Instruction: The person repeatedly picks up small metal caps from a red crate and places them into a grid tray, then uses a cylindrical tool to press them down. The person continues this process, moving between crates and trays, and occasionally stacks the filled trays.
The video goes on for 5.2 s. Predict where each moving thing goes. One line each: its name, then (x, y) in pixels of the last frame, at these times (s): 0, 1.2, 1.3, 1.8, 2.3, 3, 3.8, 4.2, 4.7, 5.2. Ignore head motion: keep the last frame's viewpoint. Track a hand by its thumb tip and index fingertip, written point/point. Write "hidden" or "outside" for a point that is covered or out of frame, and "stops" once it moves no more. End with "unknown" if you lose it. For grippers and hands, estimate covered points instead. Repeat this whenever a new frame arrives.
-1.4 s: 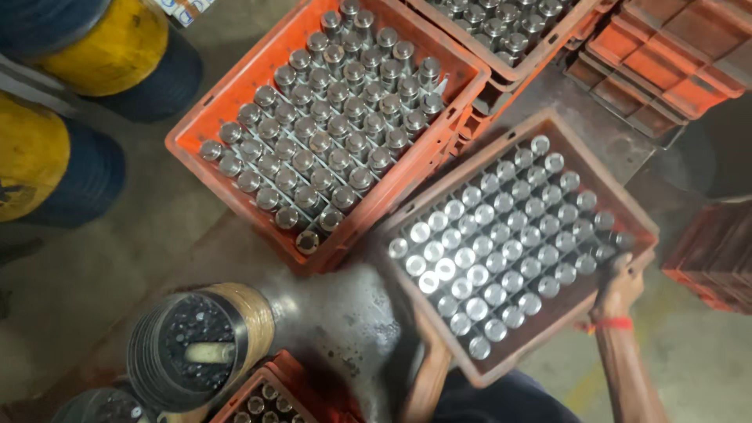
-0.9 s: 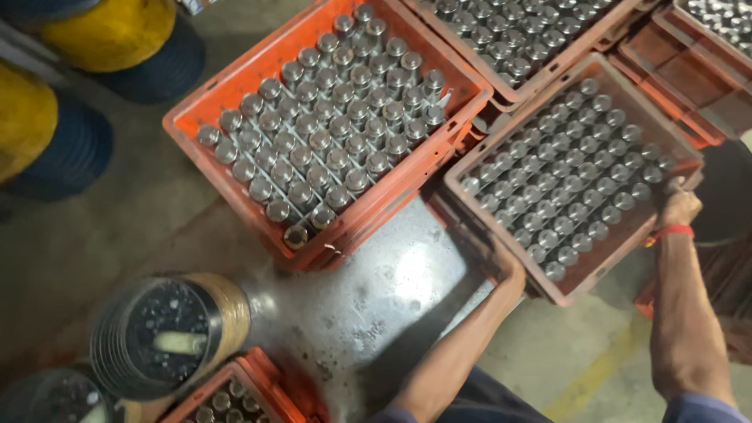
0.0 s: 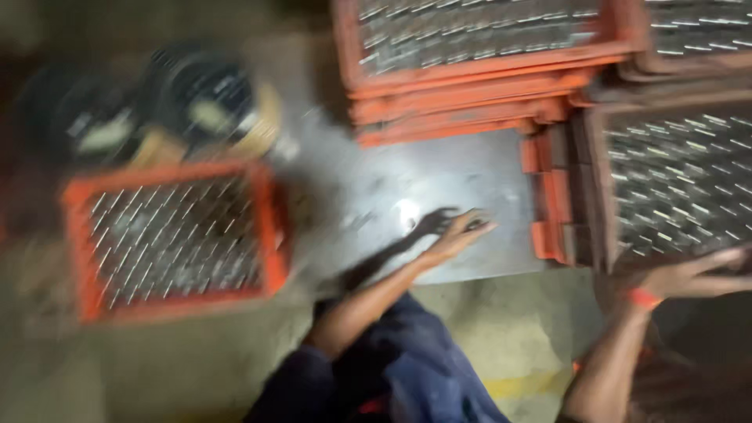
red crate of metal parts: (174, 241) (218, 258) (245, 261) (396, 222) (461, 194) (380, 236) stops
brownish grid crate of metal parts: hidden hidden hidden hidden hidden hidden outside outside outside (4, 207)
left hand: (497, 219)/(493, 204) (153, 270)/(156, 266) (179, 279)/(178, 273) (329, 241)/(326, 243) (394, 188)/(367, 182) (298, 234)/(268, 214) (8, 310)/outside (26, 299)/(20, 309) (25, 296)/(16, 307) outside

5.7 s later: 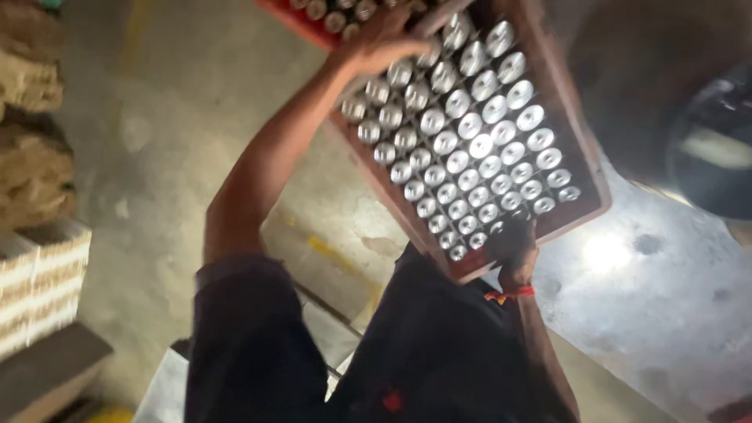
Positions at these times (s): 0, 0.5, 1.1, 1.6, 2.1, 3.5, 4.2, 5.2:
brownish grid crate of metal parts: (464, 139) (571, 267) (612, 254) (629, 279) (637, 267) stops
handful of small black caps: hidden hidden hidden hidden hidden (556, 276) (480, 258) (521, 267)
left hand: (442, 37)/(426, 5) (493, 200)/(483, 195) (536, 204)/(525, 193) (535, 249)/(527, 234) (484, 252)/(482, 248) (551, 251)/(580, 255) (463, 240)/(487, 221) (503, 243)/(542, 232)
right hand: (526, 222)/(512, 219) (628, 311)/(619, 310) (717, 304)/(690, 305) outside outside (560, 300)/(559, 283) (535, 266)/(536, 257) (534, 287)/(546, 279)

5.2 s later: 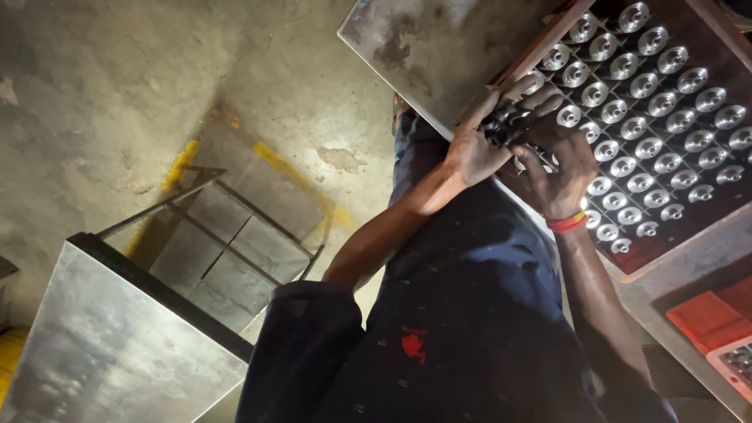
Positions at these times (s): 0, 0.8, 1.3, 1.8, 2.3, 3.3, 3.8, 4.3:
handful of small black caps: (503, 125) (453, 104) (490, 107) (470, 101) (475, 93) (472, 108) (495, 104) (487, 104)
left hand: (488, 89)/(535, 79) (436, 81)/(465, 58) (473, 73)/(516, 54) (457, 75)/(493, 53) (462, 66)/(499, 42) (469, 86)/(488, 75) (500, 78)/(513, 72) (486, 78)/(503, 87)
right hand: (517, 144)/(533, 130) (518, 102)/(518, 99) (510, 137)/(523, 118) (550, 95)/(552, 91) (553, 73)/(564, 62) (568, 60)/(568, 47) (546, 73)/(550, 52) (582, 56)/(588, 46)

